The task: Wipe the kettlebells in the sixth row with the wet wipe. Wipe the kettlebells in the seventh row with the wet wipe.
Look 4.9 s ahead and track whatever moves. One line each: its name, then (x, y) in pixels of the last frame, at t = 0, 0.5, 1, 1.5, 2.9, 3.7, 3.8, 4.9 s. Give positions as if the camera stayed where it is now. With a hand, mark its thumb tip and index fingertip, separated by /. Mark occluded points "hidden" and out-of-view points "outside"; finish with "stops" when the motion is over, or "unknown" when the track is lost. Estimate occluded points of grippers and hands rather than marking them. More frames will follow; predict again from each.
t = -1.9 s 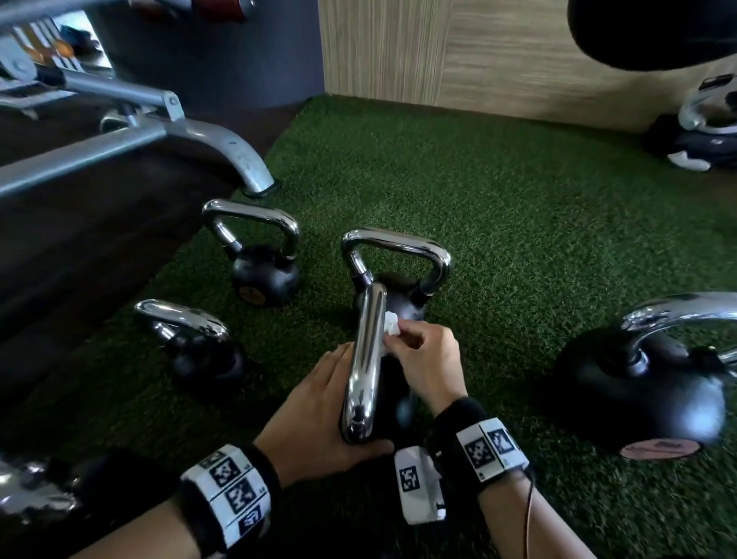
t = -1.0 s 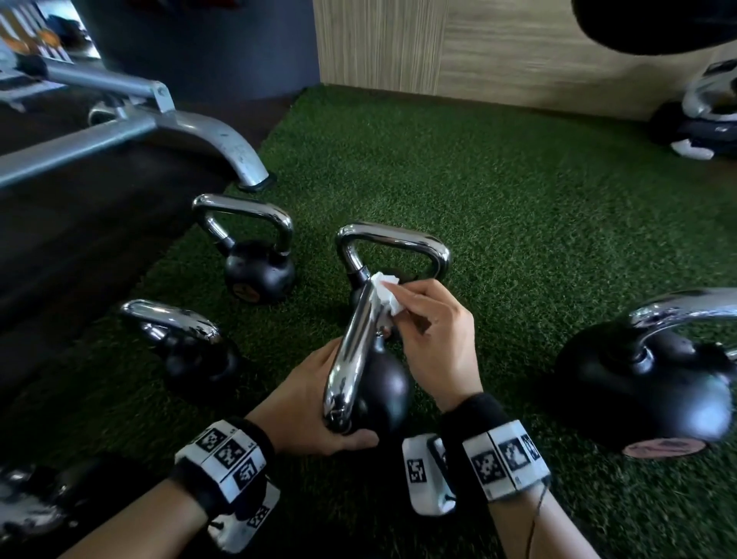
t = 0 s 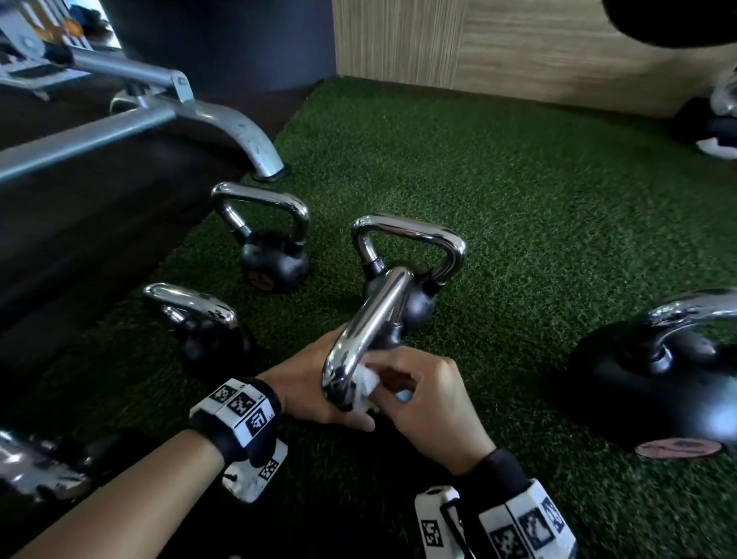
white wet wipe: (364, 384) (357, 396) (378, 341) (385, 332) (416, 321) hidden hidden outside
left hand: (366, 421)/(379, 373) (377, 429)/(391, 358) (372, 432)/(377, 346) (369, 431)/(375, 336) (292, 371)/(341, 320) (314, 355)/(368, 287) (316, 341)/(368, 286) (245, 397)/(288, 375)
right hand: (365, 386)/(361, 366) (360, 387)/(344, 387) (368, 358)/(367, 346) (368, 353)/(386, 338) (410, 319)/(414, 314) (398, 372)/(424, 365) (399, 387)/(428, 379) outside

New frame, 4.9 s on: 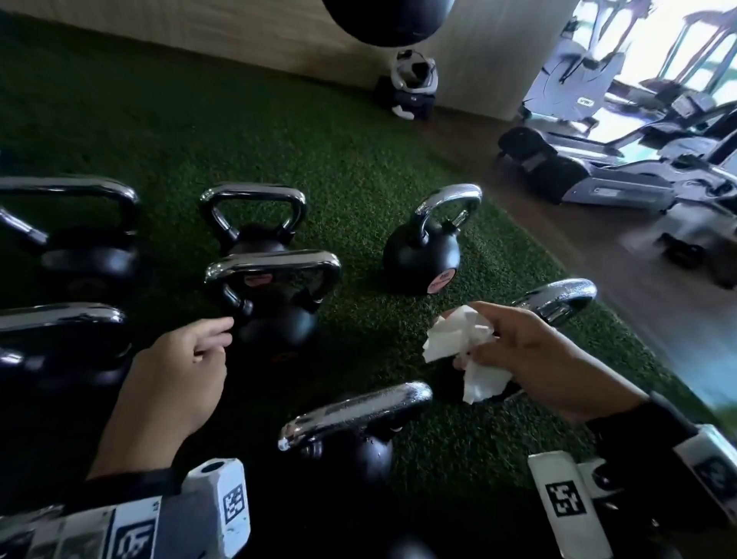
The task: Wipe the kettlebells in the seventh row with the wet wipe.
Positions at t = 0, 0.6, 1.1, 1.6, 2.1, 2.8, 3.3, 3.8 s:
white wet wipe: (465, 348) (432, 397) (400, 400) (410, 397) (425, 407) (462, 362) (438, 353) (392, 390)
black kettlebell with chrome handle: (355, 449) (355, 449) (355, 449) (351, 445) (342, 439) (427, 489) (427, 489) (367, 435)
left hand: (214, 347)/(240, 318) (244, 450)/(270, 450) (276, 498)/(292, 459) (361, 501)/(313, 444) (358, 501)/(314, 449) (368, 390)/(372, 351) (441, 349)/(443, 353) (386, 406)/(385, 389)
right hand: (466, 360)/(441, 337) (439, 400)/(430, 395) (399, 401)/(393, 385) (420, 387)/(411, 379) (430, 397)/(430, 388) (473, 361)/(483, 351) (447, 381)/(453, 371) (398, 448)/(392, 405)

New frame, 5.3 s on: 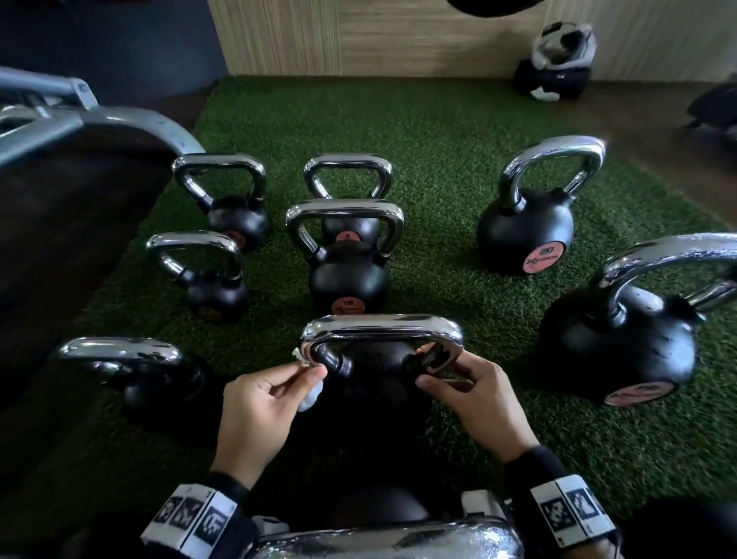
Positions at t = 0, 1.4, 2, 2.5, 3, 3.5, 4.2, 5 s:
white wet wipe: (309, 386) (349, 290) (354, 375) (354, 388) (338, 294) (387, 287) (385, 305) (381, 273)
black kettlebell with chrome handle: (378, 371) (368, 347) (370, 346) (368, 348) (370, 353) (370, 353) (375, 336) (368, 340)
left hand: (319, 373)/(324, 384) (344, 308)/(349, 288) (364, 388)/(354, 385) (364, 400)/(361, 392) (341, 302)/(330, 296) (327, 307)/(345, 290) (388, 400)/(381, 313) (368, 395)/(367, 343)
right hand: (419, 382)/(427, 370) (388, 372)/(383, 327) (387, 373)/(383, 330) (389, 365)/(384, 330) (358, 342)/(354, 281) (398, 290)/(405, 278) (387, 295)/(382, 285) (397, 281)/(380, 266)

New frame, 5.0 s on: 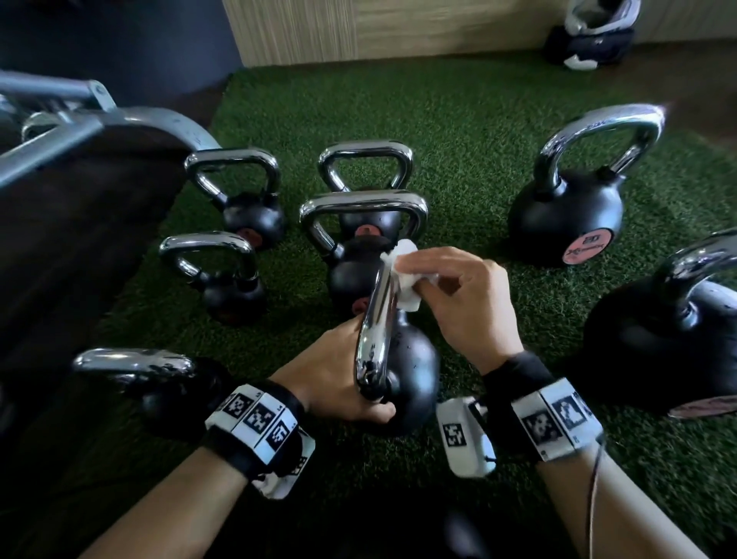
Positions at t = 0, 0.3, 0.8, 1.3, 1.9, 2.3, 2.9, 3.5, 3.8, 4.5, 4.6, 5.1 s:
white wet wipe: (404, 274) (399, 281) (379, 345) (387, 366) (367, 392) (382, 341) (399, 305) (371, 294) (429, 308) (458, 343) (463, 349) (491, 384)
black kettlebell with chrome handle: (391, 353) (389, 348) (384, 337) (382, 351) (379, 356) (385, 359) (383, 361) (385, 361) (380, 361) (382, 364) (380, 364) (369, 368)
left hand: (393, 408)/(390, 352) (401, 402)/(399, 331) (387, 385)/(393, 344) (393, 407)/(402, 369) (382, 422)/(404, 346) (387, 424)/(396, 357) (394, 420)/(403, 309) (395, 425)/(402, 330) (337, 358)/(355, 298) (324, 353)/(402, 275) (322, 345)/(408, 272) (274, 369)/(286, 281)
right hand: (422, 283)/(403, 266) (416, 291)/(395, 275) (389, 337)/(383, 325) (380, 356)/(374, 345) (374, 375)/(361, 383) (381, 363)/(369, 349) (392, 315)/(406, 309) (393, 301)/(407, 310) (425, 306)/(434, 303) (408, 351)/(422, 312) (410, 356)/(424, 312) (485, 399)/(469, 367)

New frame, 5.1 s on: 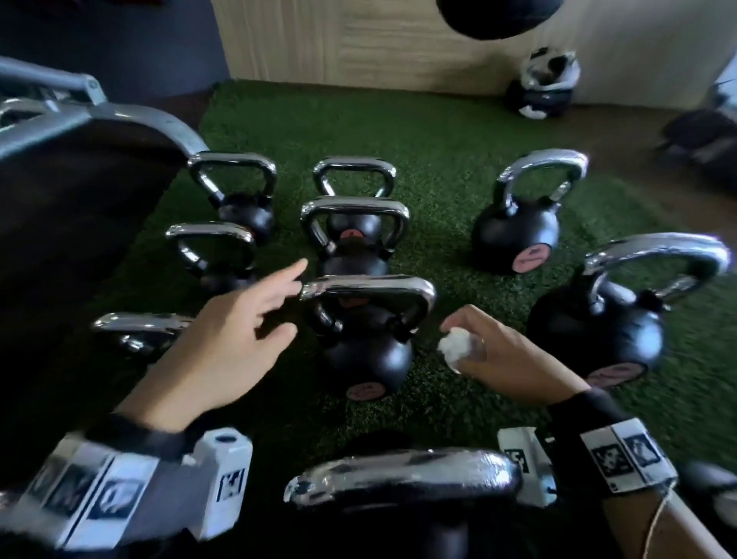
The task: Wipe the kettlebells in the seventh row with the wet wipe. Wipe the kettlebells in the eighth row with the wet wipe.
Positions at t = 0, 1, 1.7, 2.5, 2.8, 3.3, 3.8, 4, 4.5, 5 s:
white wet wipe: (457, 347) (492, 488) (452, 471) (510, 514) (495, 558) outside (400, 488) (427, 502) (311, 495) (283, 530)
larger black kettlebell with chrome handle: (403, 507) (357, 549) (375, 538) (388, 550) outside outside (414, 511) (419, 514) (398, 510) (391, 510)
left hand: (295, 322)/(313, 251) outside/(307, 537) (376, 551)/(344, 508) (377, 558)/(352, 496) outside outside (390, 487)/(407, 439) (415, 495)/(433, 470) (291, 505)/(301, 468) (276, 532)/(277, 498)
right hand: (453, 359)/(441, 334) (490, 489)/(490, 448) (486, 514)/(453, 452) (499, 495)/(484, 487) outside/(497, 547) outside (429, 519)/(449, 478) (433, 501)/(443, 480) stops

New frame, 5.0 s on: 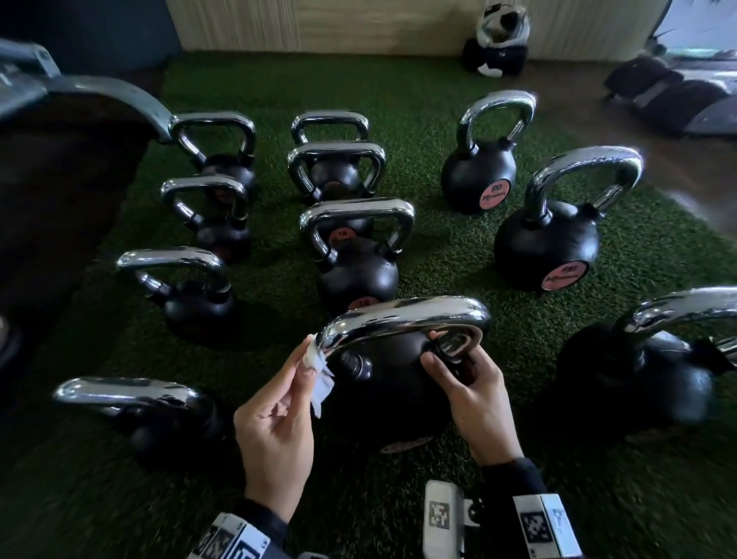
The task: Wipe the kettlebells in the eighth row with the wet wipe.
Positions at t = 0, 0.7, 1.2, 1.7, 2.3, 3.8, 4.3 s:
white wet wipe: (317, 373) (326, 360) (361, 298) (357, 292) (382, 307) (385, 332) (434, 321)
larger black kettlebell with chrome handle: (395, 369) (397, 366) (383, 348) (382, 350) (391, 350) stops
left hand: (311, 378)/(310, 350) (341, 365)/(333, 344) (355, 309)/(353, 284) (358, 283)/(353, 261) (376, 314)/(368, 290) (372, 332)/(372, 319) (358, 345)/(374, 318)
right hand: (426, 358)/(432, 342) (428, 367)/(442, 356) (427, 365)/(427, 342) (406, 352)/(408, 323) (404, 353)/(411, 325) (387, 378)/(405, 318) (434, 348)/(442, 324)

